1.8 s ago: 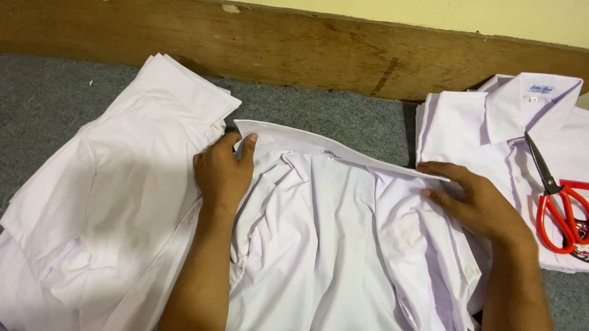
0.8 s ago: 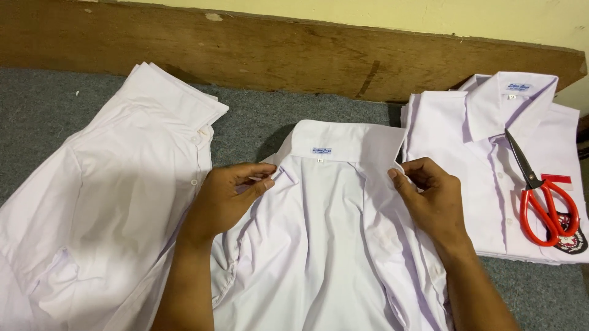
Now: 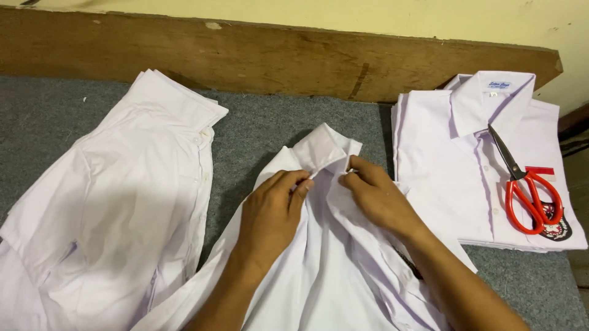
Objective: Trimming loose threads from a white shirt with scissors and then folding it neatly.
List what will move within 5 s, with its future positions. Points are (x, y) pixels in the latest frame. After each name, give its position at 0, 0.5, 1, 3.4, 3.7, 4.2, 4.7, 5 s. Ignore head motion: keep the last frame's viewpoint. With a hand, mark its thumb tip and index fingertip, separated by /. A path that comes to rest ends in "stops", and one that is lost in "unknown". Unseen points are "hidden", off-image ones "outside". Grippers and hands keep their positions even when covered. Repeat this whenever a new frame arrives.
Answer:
white shirt with pocket badge: (327, 271) (338, 294) (338, 312) (316, 253) (316, 262) (324, 265) (325, 253) (324, 254)
left hand: (309, 180)/(308, 177) (339, 251)/(338, 198) (345, 259)/(350, 218) unknown
right hand: (342, 174)/(335, 177) (317, 150)/(328, 172) (296, 179)/(322, 191) (327, 92)/(331, 115) (327, 126)/(330, 136) (347, 142)/(338, 145) (342, 169)/(344, 152) (343, 170)/(342, 154)

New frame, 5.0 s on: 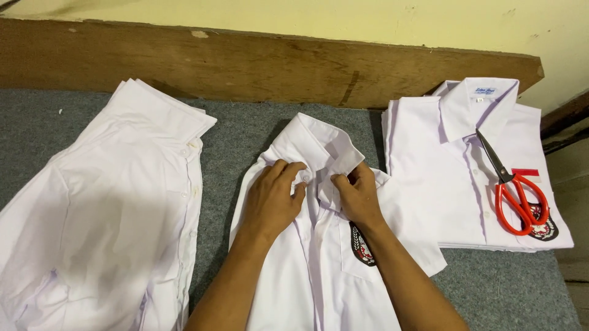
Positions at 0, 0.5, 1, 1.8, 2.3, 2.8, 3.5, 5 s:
left hand: (302, 185)/(304, 169) (304, 180)/(306, 177) (305, 172)/(309, 169) (307, 173)/(311, 165) (309, 179)/(311, 170) (303, 173)/(306, 166) (308, 175)/(313, 165) (310, 172)/(311, 165)
right hand: (336, 177)/(334, 161) (343, 171)/(339, 158) (316, 181)/(317, 173) (315, 181)/(319, 172) (310, 183)/(314, 177) (316, 173)/(323, 180) (309, 173)/(313, 176) (312, 172)/(317, 178)

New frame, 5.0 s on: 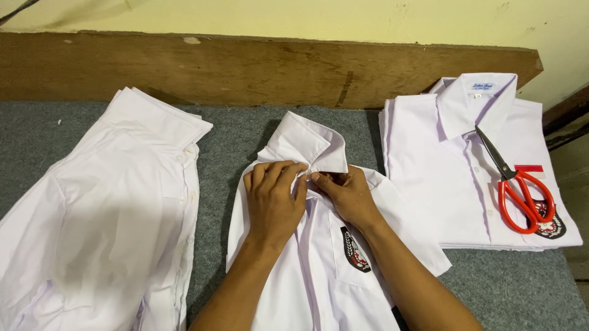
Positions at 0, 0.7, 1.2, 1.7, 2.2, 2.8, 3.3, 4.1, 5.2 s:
left hand: (304, 175)/(305, 168) (303, 179)/(304, 173) (310, 182)/(306, 172) (302, 179)/(305, 173) (297, 175)/(302, 173) (297, 171)/(303, 171) (307, 178)/(308, 173) (300, 173)/(304, 167) (299, 176)/(309, 182)
right hand: (308, 176)/(313, 181) (305, 177)/(309, 178) (306, 181)/(306, 179) (299, 186)/(305, 181) (304, 186)/(311, 179) (300, 186)/(310, 171) (303, 186)/(311, 172) (304, 183)/(308, 174) (300, 192)/(310, 184)

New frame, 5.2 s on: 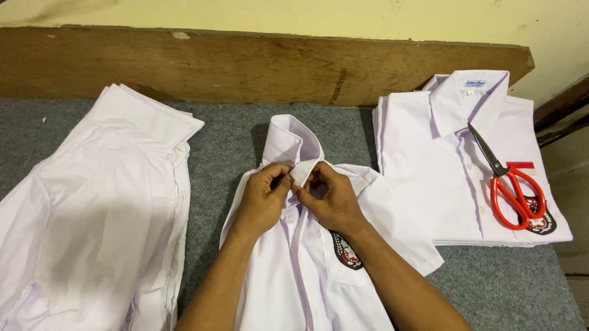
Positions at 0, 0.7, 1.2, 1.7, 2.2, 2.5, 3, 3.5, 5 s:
left hand: (291, 174)/(301, 180) (294, 173)/(298, 181) (291, 179)/(296, 186) (289, 179)/(292, 189) (292, 181)/(293, 192) (296, 181)/(293, 194) (294, 182)/(295, 195) (284, 184)/(288, 188) (271, 174)/(272, 149)
right hand: (293, 190)/(303, 182) (290, 190)/(298, 174) (290, 193)/(297, 178) (289, 194)/(295, 178) (292, 194)/(294, 179) (293, 195)/(293, 179) (295, 196)/(294, 181) (297, 192)/(296, 179) (298, 205)/(296, 196)

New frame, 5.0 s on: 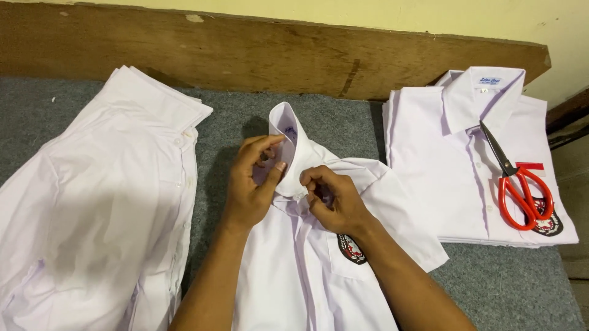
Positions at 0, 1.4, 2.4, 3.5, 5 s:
left hand: (281, 162)/(283, 137) (302, 169)/(317, 167) (289, 160)/(274, 149) (292, 171)/(257, 141) (324, 192)/(314, 186)
right hand: (306, 195)/(304, 186) (308, 178)/(314, 164) (327, 167)/(342, 180) (316, 173)/(337, 173) (319, 170)/(334, 170)

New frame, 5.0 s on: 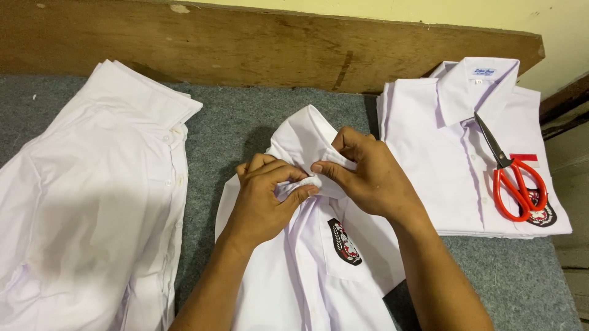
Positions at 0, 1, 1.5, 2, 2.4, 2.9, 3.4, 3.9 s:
left hand: (318, 187)/(308, 182) (314, 195)/(308, 197) (277, 172)/(270, 149) (250, 151)/(247, 174) (245, 147)/(242, 157) (315, 190)/(302, 167) (322, 192)/(311, 161) (304, 180)/(295, 155)
right hand: (312, 165)/(328, 164) (325, 160)/(352, 164) (316, 201)/(310, 176) (330, 188)/(328, 116) (329, 149)/(325, 142) (326, 147)/(321, 130) (309, 169)/(314, 102) (317, 149)/(337, 97)

